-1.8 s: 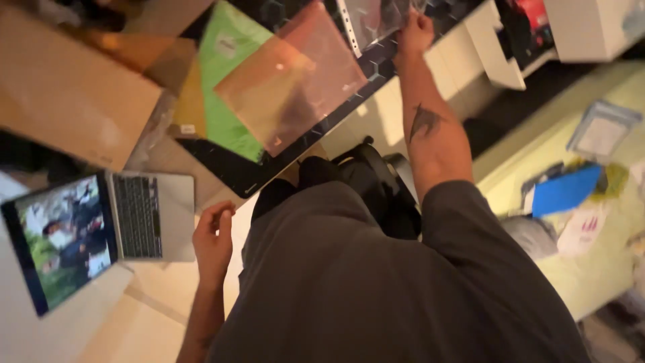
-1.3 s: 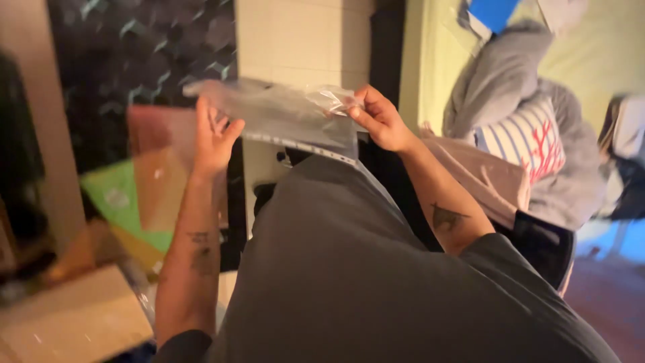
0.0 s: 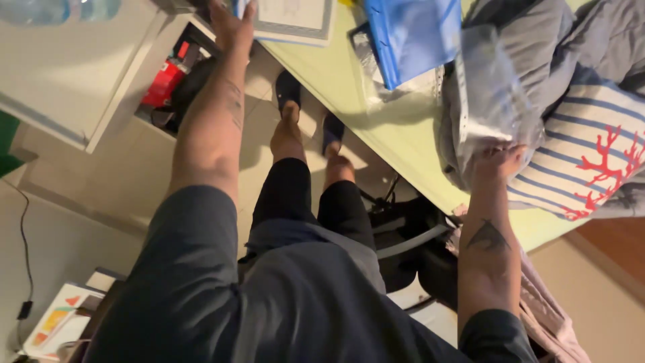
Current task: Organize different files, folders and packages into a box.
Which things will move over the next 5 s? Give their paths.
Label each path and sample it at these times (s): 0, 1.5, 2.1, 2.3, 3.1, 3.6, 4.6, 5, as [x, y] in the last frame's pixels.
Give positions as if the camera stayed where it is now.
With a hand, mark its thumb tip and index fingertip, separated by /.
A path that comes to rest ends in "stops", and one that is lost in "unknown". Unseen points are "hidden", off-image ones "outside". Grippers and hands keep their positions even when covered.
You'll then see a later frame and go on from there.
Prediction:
blue-spined certificate folder: [287, 12] outside [216, 357] [223, 345] [235, 337] [238, 349] [242, 349] [250, 351]
left hand: [252, 2]/outside outside [255, 347]/[257, 355] [262, 345]/[260, 357] [239, 336]/[240, 338] [263, 360]/[255, 362] outside outside
right hand: [529, 144]/[514, 134] outside [209, 334]/[204, 333] [213, 314]/[208, 311] [223, 322]/[224, 314] [220, 322]/[229, 317] [230, 320]/[241, 314] [237, 310]/[240, 305]

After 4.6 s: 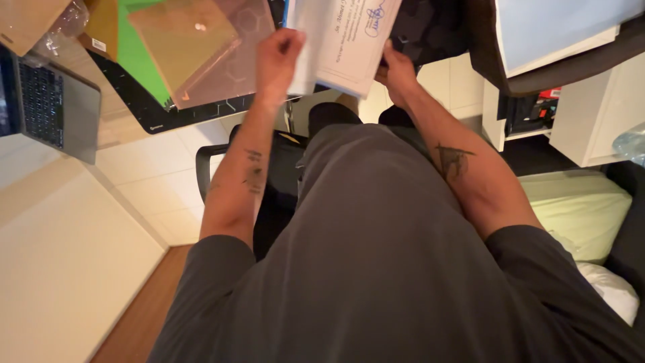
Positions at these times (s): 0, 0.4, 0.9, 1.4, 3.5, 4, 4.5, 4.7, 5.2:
blue-spined certificate folder: [343, 35] [324, 38] [344, 44] [347, 42] outside outside outside outside outside
left hand: [305, 39]/[306, 43] [239, 33]/[238, 39] [281, 35]/[293, 39] [300, 45]/[313, 49] unknown
right hand: [388, 43]/[370, 47] [382, 49]/[376, 47] [391, 45]/[381, 46] [411, 37]/[383, 41] outside outside outside outside outside

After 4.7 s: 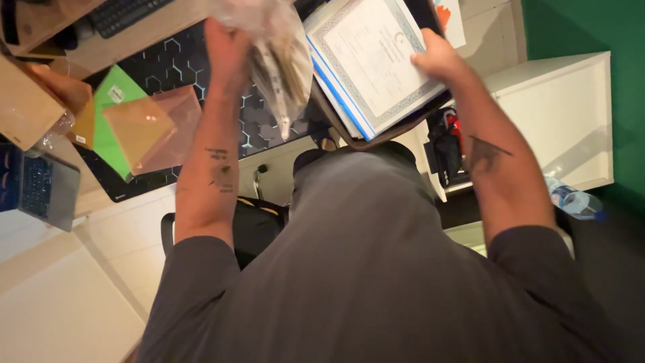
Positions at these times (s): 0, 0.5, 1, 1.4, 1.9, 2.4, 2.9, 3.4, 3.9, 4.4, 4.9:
blue-spined certificate folder: [373, 66] [374, 79] [379, 68] stops
plastic sleeve with envelope and photo: [274, 55] [353, 11] [351, 22] [352, 8] stops
pink translucent folder: [153, 129] [153, 129] [153, 129] [153, 129] [153, 129] [174, 128] [180, 129] [225, 99] [209, 102] [201, 104] [200, 99]
left hand: [255, 30]/[254, 16] [376, 4]/outside [363, 75]/[356, 28] [283, 183]/[275, 177] [202, 176]/[187, 167] [162, 126]/[153, 111] [179, 128]/[177, 120] [227, 109]/[223, 105] [223, 110]/[217, 108] [219, 113]/[216, 111] [224, 110]/[221, 108]
right hand: [413, 57]/[417, 39] [404, 74]/[421, 35] [382, 109]/[396, 65] [342, 128]/[338, 109] [229, 163]/[224, 155] [188, 137]/[191, 129] [231, 149]/[234, 142] [264, 129]/[266, 123] [244, 128]/[245, 121] [231, 133]/[227, 122] [227, 128]/[223, 118]

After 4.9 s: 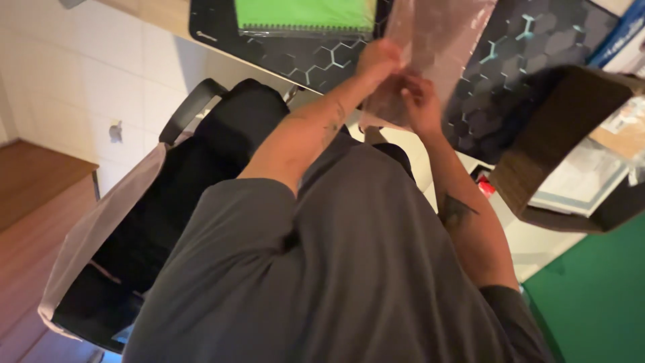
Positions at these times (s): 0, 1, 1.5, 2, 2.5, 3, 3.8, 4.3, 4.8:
pink translucent folder: [428, 55] [457, 68] [438, 40] [427, 6] [427, 6] [427, 6] [434, 20] [441, 40] [458, 46]
wrapped pack of manila envelopes: hidden hidden hidden hidden outside [501, 36] [531, 45] stops
left hand: [403, 63]/[399, 56] [382, 33]/[368, 16] unknown
right hand: [403, 93]/[406, 78] [432, 120]/[435, 107] [392, 87]/[395, 80] outside outside [521, 61]/[534, 45] [376, 102]/[410, 68] [414, 81]/[431, 66] [491, 89]/[492, 75]

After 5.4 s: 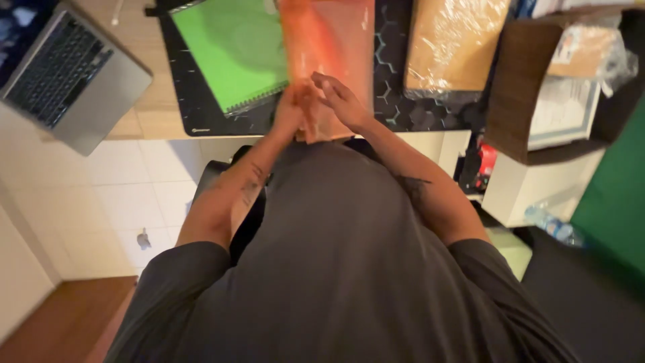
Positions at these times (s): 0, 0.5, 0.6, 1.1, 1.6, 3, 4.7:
plastic sleeve with envelope and photo: [590, 55] hidden hidden hidden [500, 63] [542, 44] [612, 70]
pink translucent folder: [338, 63] [448, 93] [487, 106] outside outside [567, 106] [562, 141]
orange translucent folder: [312, 58] [428, 102] [464, 114] outside outside [558, 109] [565, 140]
green spiral notebook: [234, 52] [234, 52] [234, 52] [234, 52] [234, 52] [234, 52] [245, 24]
left hand: [310, 95]/[307, 83] [390, 105]/[402, 86] [428, 114]/[442, 96] unknown
right hand: [326, 85]/[317, 75] [485, 113]/[480, 88] [512, 124]/[502, 100] outside outside [560, 136]/[569, 120] [493, 143]/[498, 132]

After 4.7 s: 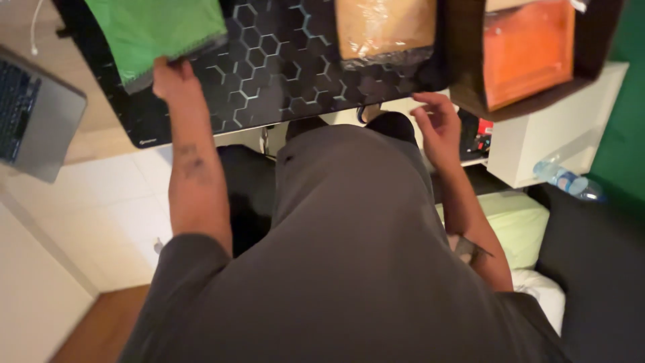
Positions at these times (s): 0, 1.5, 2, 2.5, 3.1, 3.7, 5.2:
plastic sleeve with envelope and photo: [524, 3] hidden [536, 24] outside outside stops
green spiral notebook: [161, 28] [583, 77] [521, 51] stops
wrapped pack of manila envelopes: [386, 28] [386, 28] [386, 28] [386, 28] [375, 11] [396, 20] [395, 33]
right hand: [416, 110]/[419, 97] [582, 106]/[598, 91] [514, 89]/[529, 73] [483, 112]/[489, 100] [514, 41]/[514, 32] [435, 90]/[439, 68] [429, 105]/[443, 59]

